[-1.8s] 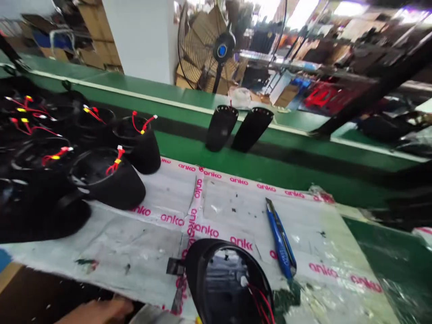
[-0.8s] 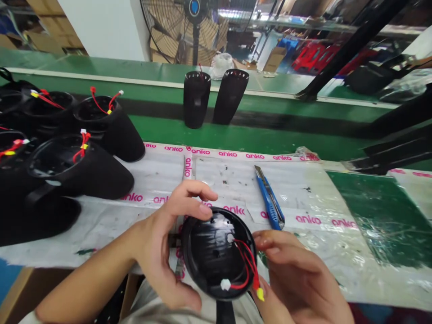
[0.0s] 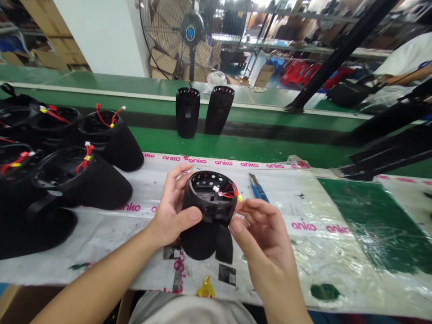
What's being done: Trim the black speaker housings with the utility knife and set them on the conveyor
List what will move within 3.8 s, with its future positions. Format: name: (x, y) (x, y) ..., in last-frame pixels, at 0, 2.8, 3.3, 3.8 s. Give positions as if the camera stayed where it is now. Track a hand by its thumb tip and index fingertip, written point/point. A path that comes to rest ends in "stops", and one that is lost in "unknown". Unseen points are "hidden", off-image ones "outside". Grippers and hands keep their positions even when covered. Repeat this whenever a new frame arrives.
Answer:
black speaker housing with wires: (208, 214) (211, 124) stops
black speaker housing with wires: (187, 112) (187, 112) (174, 100) (224, 258)
blue utility knife: (258, 190) (258, 190) (258, 190) (262, 199)
left hand: (202, 217)/(192, 167) (236, 122)/(221, 104) (179, 96)/(157, 85) (228, 217)/(202, 175)

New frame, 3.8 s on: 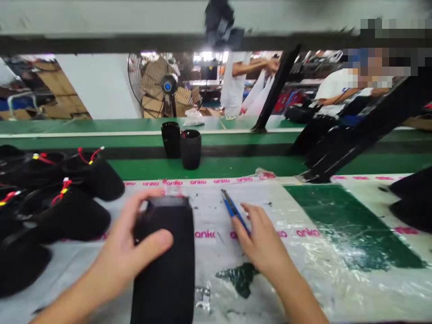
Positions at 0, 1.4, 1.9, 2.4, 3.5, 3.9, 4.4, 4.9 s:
black speaker housing with wires: (165, 261) (189, 288) (190, 296) (182, 306) (186, 296) (188, 303) (180, 308) (177, 308)
blue utility knife: (236, 214) hidden hidden (245, 299) (233, 303) (228, 304) (248, 287) (233, 297)
left hand: (167, 224)/(156, 194) (183, 296)/(200, 238) (187, 315)/(206, 238) (188, 308)/(198, 247) (187, 306)/(195, 245) (188, 308)/(198, 249) (182, 312)/(195, 251) (181, 310)/(195, 251)

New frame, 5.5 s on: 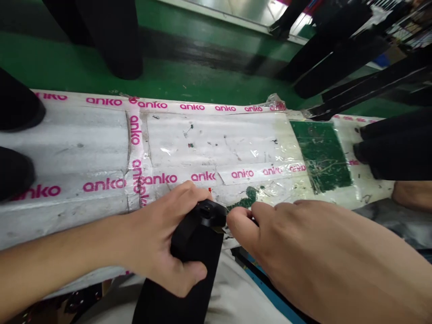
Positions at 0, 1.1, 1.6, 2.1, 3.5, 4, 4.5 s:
black speaker housing with wires: (186, 263) (181, 262) (185, 251) (187, 251) (198, 266) (187, 274) (183, 284)
blue utility knife: (248, 221) (233, 241) (238, 240) (230, 242) (262, 244) (248, 224) (279, 256)
left hand: (201, 276)/(217, 214) (199, 291)/(210, 215) (200, 290)/(211, 211) (203, 277)/(211, 217) (194, 307)/(238, 228) (210, 295)/(226, 230) (176, 300)/(207, 222)
right hand: (274, 238)/(256, 242) (261, 245)/(231, 226) (255, 247)/(228, 220) (259, 244)/(233, 229) (260, 248)/(243, 229) (286, 239)/(273, 240) (250, 253)/(243, 230)

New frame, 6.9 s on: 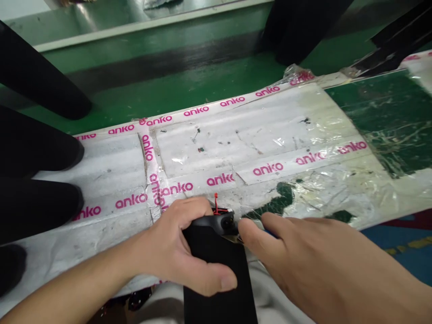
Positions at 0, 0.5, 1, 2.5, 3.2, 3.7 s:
black speaker housing with wires: (216, 268) (215, 282) (215, 275) (186, 297) (183, 284) (186, 285)
blue utility knife: (260, 230) (269, 238) (251, 233) (253, 260) (233, 258) (249, 255)
left hand: (234, 290)/(202, 240) (226, 289)/(201, 238) (232, 299)/(203, 240) outside/(191, 240) outside/(189, 237) outside/(189, 242)
right hand: (283, 252)/(248, 237) (282, 252)/(250, 238) (270, 242)/(245, 234) (270, 269)/(234, 250) (249, 257)/(229, 245) (264, 270)/(230, 246)

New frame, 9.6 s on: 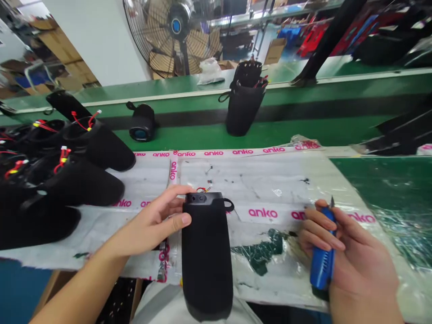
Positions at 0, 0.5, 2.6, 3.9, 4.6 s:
black speaker housing with wires: (207, 257) (208, 247) hidden (209, 287) (212, 263)
blue utility knife: (324, 248) (322, 245) (342, 222) hidden (248, 269)
small black speaker with blue end: (142, 123) (142, 123) (174, 124) (162, 140) (162, 140)
left hand: (191, 216)/(198, 195) (195, 213)/(202, 193) (187, 106)/(177, 93) (227, 282)/(237, 248) (223, 275)/(238, 233)
right hand: (323, 215)/(321, 205) (321, 215)/(321, 205) (359, 211)/(322, 204) unknown

